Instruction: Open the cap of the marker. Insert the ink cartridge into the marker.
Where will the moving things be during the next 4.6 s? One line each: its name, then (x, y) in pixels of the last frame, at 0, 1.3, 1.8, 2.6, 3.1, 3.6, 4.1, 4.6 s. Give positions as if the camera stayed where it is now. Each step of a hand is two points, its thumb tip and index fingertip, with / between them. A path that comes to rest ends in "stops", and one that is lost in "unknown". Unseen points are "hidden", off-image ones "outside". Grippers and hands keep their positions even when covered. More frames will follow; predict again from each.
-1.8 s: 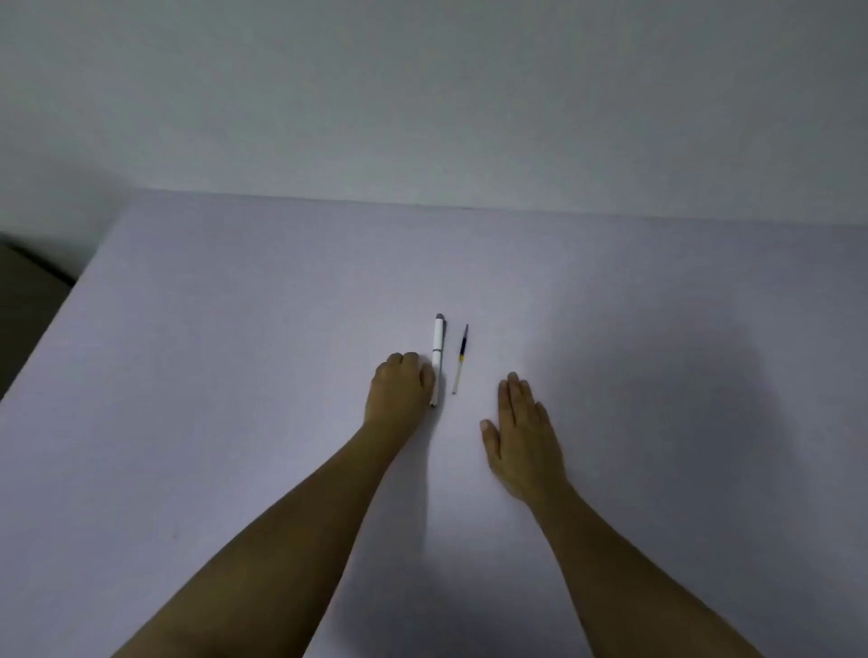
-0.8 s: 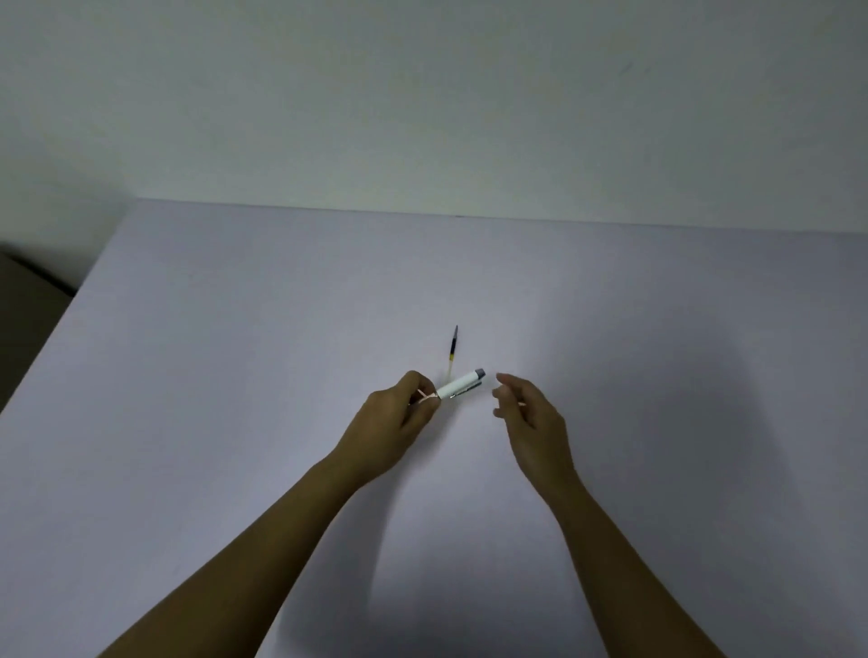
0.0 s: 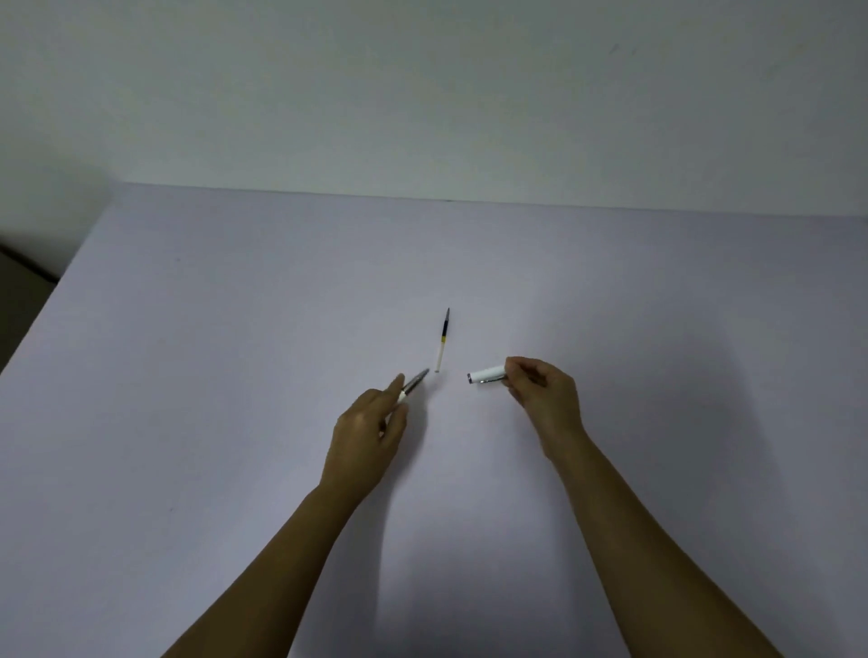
white marker barrel: (395, 404) (419, 398) (431, 394) (440, 407) (442, 399) (438, 385) (435, 376) (434, 369)
white marker cap with clip: (490, 374) (473, 402) stops
gray metal marker tip: (416, 380) (465, 388) (478, 384) (489, 400) (495, 395) (482, 382) (490, 369) (485, 363)
left hand: (408, 404)/(404, 376) (421, 400)/(430, 379) (437, 396)/(429, 397) (448, 415)/(418, 414) (448, 406)/(419, 406) (443, 392)/(417, 392) (437, 382)/(415, 386) (439, 374)/(422, 382)
right hand: (509, 364)/(505, 361) (462, 352)/(456, 363) (471, 389)/(464, 386) (475, 412)/(478, 401) (473, 400)/(477, 390) (476, 369)/(486, 390) (472, 378)/(479, 365) (481, 347)/(482, 358)

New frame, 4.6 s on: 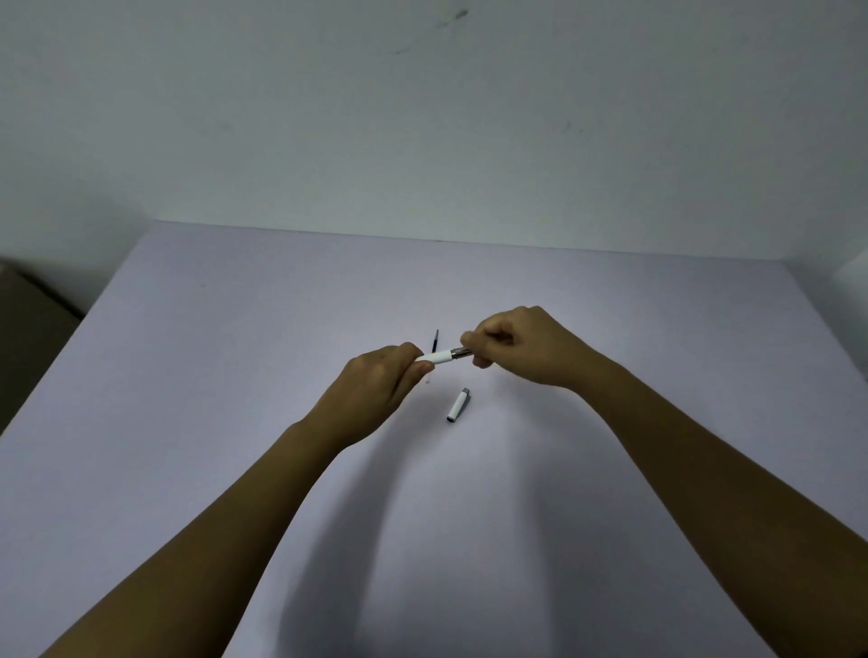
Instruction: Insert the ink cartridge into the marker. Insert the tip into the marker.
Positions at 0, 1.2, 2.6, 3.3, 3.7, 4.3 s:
white marker barrel: (426, 360) (425, 368) (407, 367) (413, 362) (396, 365) (377, 348)
gray metal marker tip: (464, 353) (463, 317) (471, 410) stops
white ink cartridge: hidden (447, 340) (426, 340) (430, 334) (453, 325) (443, 361)
left hand: (430, 360)/(416, 372) (436, 375)/(418, 387) (414, 373)/(388, 388) (418, 371)/(397, 387) (400, 370)/(376, 385) (383, 356)/(359, 369)
right hand: (460, 343)/(462, 353) (458, 327)/(455, 314) (468, 411)/(480, 409) (434, 334)/(430, 324) (457, 307)/(460, 309) (440, 337)/(454, 335)

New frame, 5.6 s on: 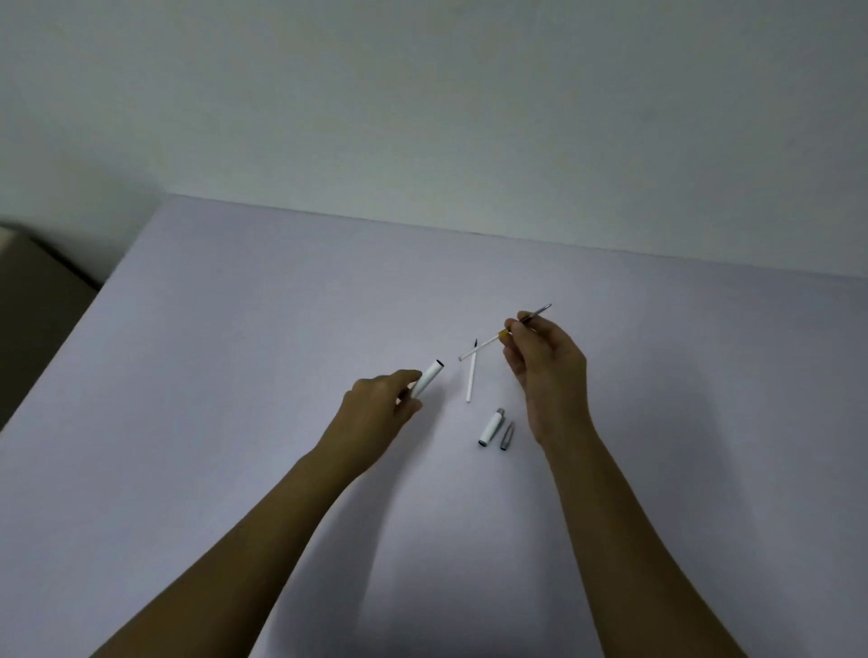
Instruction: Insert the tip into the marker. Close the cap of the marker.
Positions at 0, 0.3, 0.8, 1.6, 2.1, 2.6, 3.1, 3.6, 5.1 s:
white marker barrel: (420, 384) (443, 393) (452, 393) (435, 394) (440, 408) (446, 413) (454, 411) (457, 405) (460, 415)
gray metal marker tip: (507, 436) (507, 436) (507, 436) (509, 438) (536, 376) (532, 373) (518, 387) (516, 406) (520, 413)
black and yellow ink cartridge: (505, 334) (532, 346) (505, 372) (468, 370) (476, 386) (485, 393) (495, 396) hidden hidden
left hand: (419, 397)/(419, 388) (439, 407)/(435, 396) (446, 402)/(442, 393) (426, 408)/(417, 409) (432, 421)/(426, 421) (434, 430)/(428, 428) (445, 423)/(444, 412) (445, 410)/(454, 393) (445, 421)/(454, 401)
right hand: (514, 324)/(517, 316) (541, 334)/(545, 324) (520, 355)/(514, 351) (512, 422)/(522, 419) (549, 373)/(548, 368) (548, 367)/(545, 358) (531, 382)/(532, 376) (522, 400)/(522, 403) (523, 411)/(529, 406)

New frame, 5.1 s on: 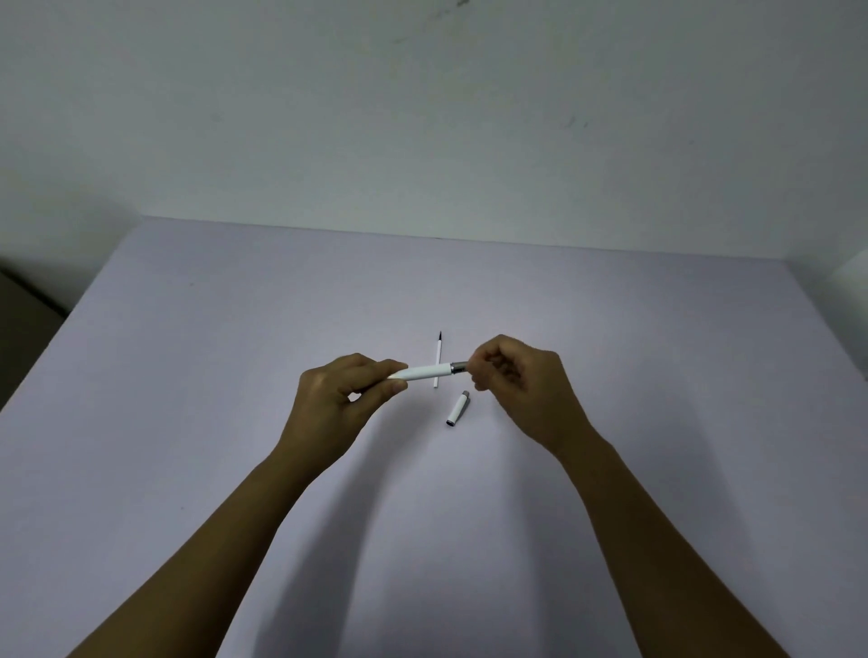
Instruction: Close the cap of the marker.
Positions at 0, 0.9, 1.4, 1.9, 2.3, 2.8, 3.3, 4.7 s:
white marker barrel: (412, 374) (420, 375) (418, 373) (415, 369) (414, 371) (414, 372) (398, 381) (387, 377)
white marker cap with clip: (458, 408) (458, 408) (458, 408) (458, 408) (458, 408) (458, 408) (458, 408) (463, 335)
gray metal marker tip: (462, 366) (474, 370) (468, 366) (467, 361) (467, 357) (463, 357) (444, 360) (426, 357)
left hand: (399, 379)/(407, 363) (410, 378)/(416, 363) (407, 380)/(411, 361) (406, 380)/(408, 362) (415, 380)/(415, 359) (413, 381)/(411, 374) (388, 384)/(398, 378) (374, 381)/(383, 384)
right hand: (467, 367)/(471, 362) (459, 374)/(467, 364) (472, 354)/(467, 367) (467, 358)/(466, 357) (465, 358)/(466, 352) (465, 350)/(457, 354) (472, 341)/(463, 326) (470, 328)/(478, 331)

